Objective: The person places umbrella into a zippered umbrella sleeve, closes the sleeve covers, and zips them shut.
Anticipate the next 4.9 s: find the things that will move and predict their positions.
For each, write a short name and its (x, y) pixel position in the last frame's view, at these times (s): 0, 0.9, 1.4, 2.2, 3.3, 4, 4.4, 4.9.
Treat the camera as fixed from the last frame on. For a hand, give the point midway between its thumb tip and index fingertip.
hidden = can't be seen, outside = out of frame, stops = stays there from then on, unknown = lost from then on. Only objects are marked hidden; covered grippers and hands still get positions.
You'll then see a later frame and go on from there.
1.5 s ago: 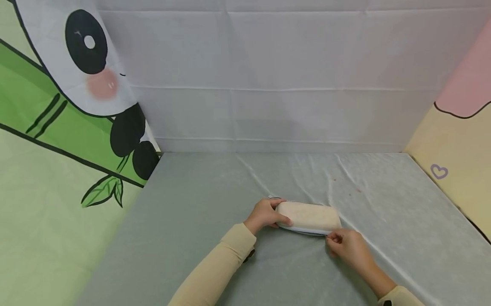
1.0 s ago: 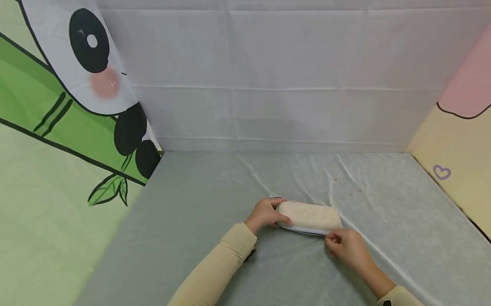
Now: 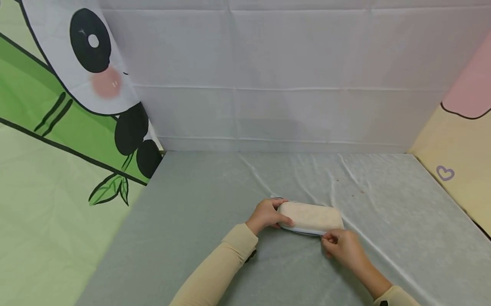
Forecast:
right hand: (316, 241) (313, 241) (309, 243) (305, 243) (301, 243) (297, 243) (294, 243) (292, 242)

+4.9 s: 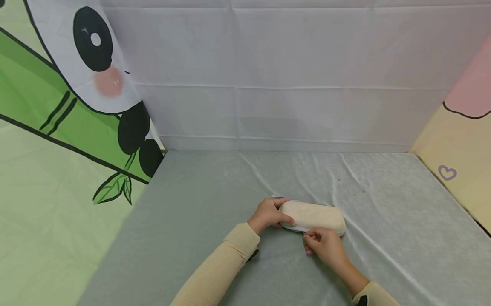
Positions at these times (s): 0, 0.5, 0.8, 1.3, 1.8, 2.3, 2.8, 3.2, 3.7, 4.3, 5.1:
right hand: (296, 238) (294, 237) (292, 237) (291, 237) (288, 236) (286, 236) (284, 237) (283, 236) (281, 235) (285, 236) (319, 211)

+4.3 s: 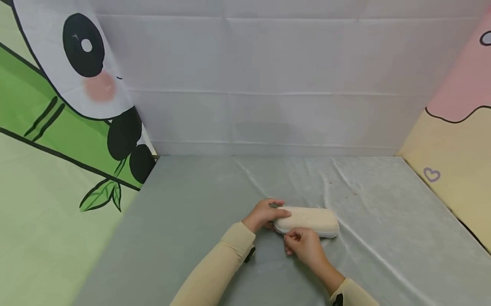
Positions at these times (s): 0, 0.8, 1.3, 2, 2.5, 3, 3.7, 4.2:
left hand: (281, 207) (284, 211) (277, 244) (274, 240) (280, 240) (281, 241) (275, 242) (271, 241)
right hand: (277, 238) (310, 212) (308, 218) stops

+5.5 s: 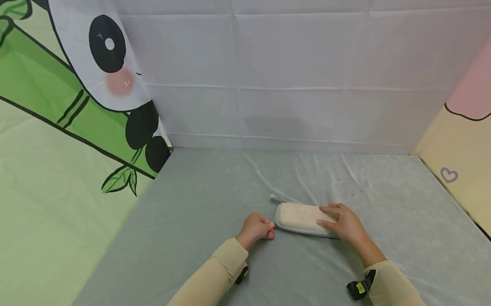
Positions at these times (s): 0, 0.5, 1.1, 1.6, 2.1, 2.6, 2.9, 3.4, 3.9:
left hand: (267, 226) (267, 223) (267, 222) (267, 221) (266, 219) (266, 216) (266, 215) stops

